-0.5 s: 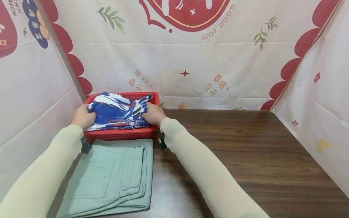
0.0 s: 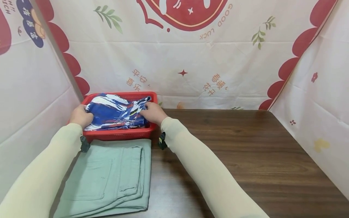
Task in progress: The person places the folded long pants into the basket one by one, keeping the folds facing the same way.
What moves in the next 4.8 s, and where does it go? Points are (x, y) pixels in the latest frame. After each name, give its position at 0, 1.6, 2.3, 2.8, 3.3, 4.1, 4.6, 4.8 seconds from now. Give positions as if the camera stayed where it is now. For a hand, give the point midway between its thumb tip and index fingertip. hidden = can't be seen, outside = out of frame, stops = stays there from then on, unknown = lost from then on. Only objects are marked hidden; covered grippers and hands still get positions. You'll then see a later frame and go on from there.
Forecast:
left hand: (95, 112) (127, 125) (130, 125) unknown
right hand: (148, 108) (147, 110) (145, 111) (141, 123) (138, 127) stops

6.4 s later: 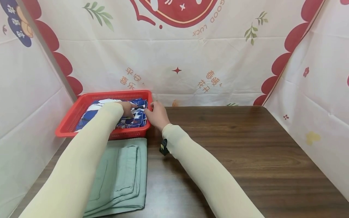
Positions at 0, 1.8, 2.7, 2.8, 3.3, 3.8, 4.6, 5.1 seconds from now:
blue and white patterned folded pants: (123, 120) (112, 115) stops
light green folded pants: (109, 176) (109, 176) (109, 176) (109, 176) (109, 176) (103, 176) stops
left hand: (142, 112) (96, 141) (86, 163) (86, 164) (86, 164) (84, 160) (87, 159) (87, 160)
right hand: (152, 108) (153, 111) (153, 111) (153, 111) (160, 119) (150, 147) (142, 153) (139, 157)

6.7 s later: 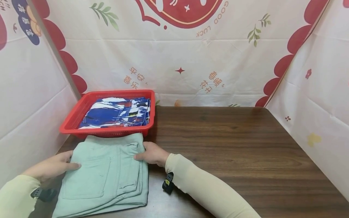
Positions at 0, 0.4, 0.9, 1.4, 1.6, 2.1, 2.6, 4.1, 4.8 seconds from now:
light green folded pants: (106, 173) (106, 173) (105, 173) (104, 172) (104, 173) (103, 172) (103, 169) (106, 145) (108, 140)
left hand: (88, 161) (86, 159) (85, 161) (83, 160) (81, 160) (79, 160) (77, 157) (78, 137) (79, 131)
right hand: (140, 154) (140, 155) (138, 154) (138, 152) (138, 151) (137, 152) (138, 147) (141, 127) (143, 124)

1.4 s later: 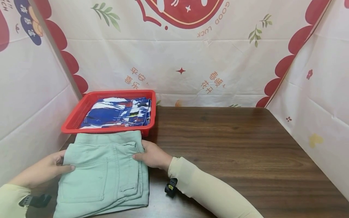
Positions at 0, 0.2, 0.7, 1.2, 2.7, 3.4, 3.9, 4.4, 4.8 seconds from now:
light green folded pants: (105, 172) (105, 172) (104, 172) (104, 169) (107, 145) (109, 139) (112, 126) (108, 110) (108, 100)
left hand: (84, 160) (82, 160) (80, 160) (78, 157) (79, 137) (80, 131) (85, 116) (81, 99) (82, 90)
right hand: (139, 152) (138, 151) (138, 152) (139, 147) (142, 127) (144, 124) (147, 111) (144, 97) (145, 87)

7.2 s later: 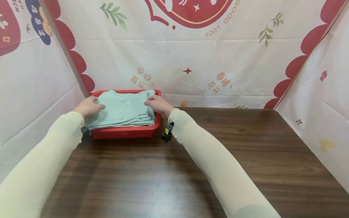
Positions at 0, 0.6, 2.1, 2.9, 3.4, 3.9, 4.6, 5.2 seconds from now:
left hand: (107, 102) (119, 120) (121, 126) (121, 124) (123, 122) stops
right hand: (151, 101) (148, 111) (143, 132) (137, 132) (136, 126) (137, 119) (143, 122) (142, 123)

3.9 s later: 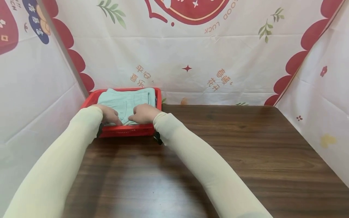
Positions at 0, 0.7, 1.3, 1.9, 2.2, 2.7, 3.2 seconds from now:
left hand: (127, 122) (125, 123) (125, 121) (127, 98) (129, 103) (131, 102) unknown
right hand: (137, 117) (143, 120) (142, 121) stops

